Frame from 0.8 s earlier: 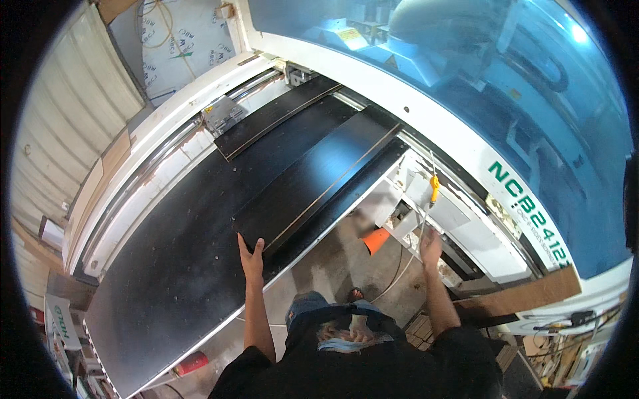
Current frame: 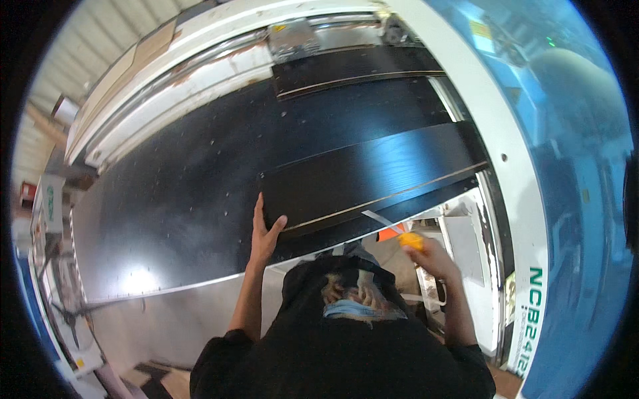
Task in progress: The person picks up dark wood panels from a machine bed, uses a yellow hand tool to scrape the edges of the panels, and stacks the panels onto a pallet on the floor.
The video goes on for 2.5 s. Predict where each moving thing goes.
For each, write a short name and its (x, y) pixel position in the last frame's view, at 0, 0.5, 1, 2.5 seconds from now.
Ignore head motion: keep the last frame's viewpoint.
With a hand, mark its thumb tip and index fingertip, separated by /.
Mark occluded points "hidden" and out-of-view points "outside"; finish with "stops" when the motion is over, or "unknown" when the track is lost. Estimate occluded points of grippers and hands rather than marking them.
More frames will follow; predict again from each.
yellow air blow gun with metal nozzle: (409, 240) (369, 194) (388, 167) (419, 137)
narrow dark wood panel: (357, 70) (357, 70) (353, 68) (270, 126)
left hand: (284, 217)/(261, 195) (274, 200)/(253, 186) (327, 88)/(317, 70) (213, 155)/(210, 136)
right hand: (409, 242)/(411, 241) (374, 199)/(380, 187) (388, 174)/(387, 176) (413, 145)/(419, 151)

